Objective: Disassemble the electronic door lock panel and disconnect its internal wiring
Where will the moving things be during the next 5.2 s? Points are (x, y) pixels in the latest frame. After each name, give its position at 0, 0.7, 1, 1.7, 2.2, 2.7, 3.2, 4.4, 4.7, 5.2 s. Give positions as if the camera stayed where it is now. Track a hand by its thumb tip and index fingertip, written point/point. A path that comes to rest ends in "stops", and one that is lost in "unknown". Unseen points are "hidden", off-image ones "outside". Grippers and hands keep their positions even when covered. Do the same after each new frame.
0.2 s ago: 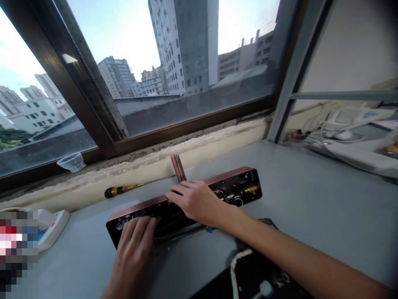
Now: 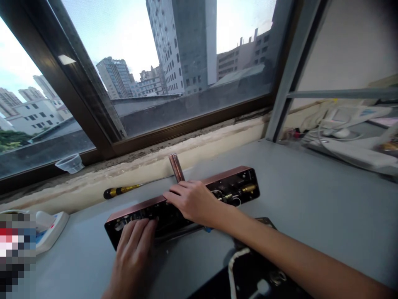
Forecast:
thin gray cable with white connector: hidden hidden (169, 246) (168, 246) (148, 247) (160, 244) (161, 255) (160, 248) (163, 250) (169, 247)
left hand: (149, 232)/(158, 222) (150, 230)/(155, 222) (153, 226)/(154, 222) (154, 222)/(152, 225) (157, 218)/(149, 226) (157, 218)/(152, 226) (155, 224)/(152, 222) (154, 223)/(148, 227) (152, 225)/(150, 228) (149, 224)/(149, 227)

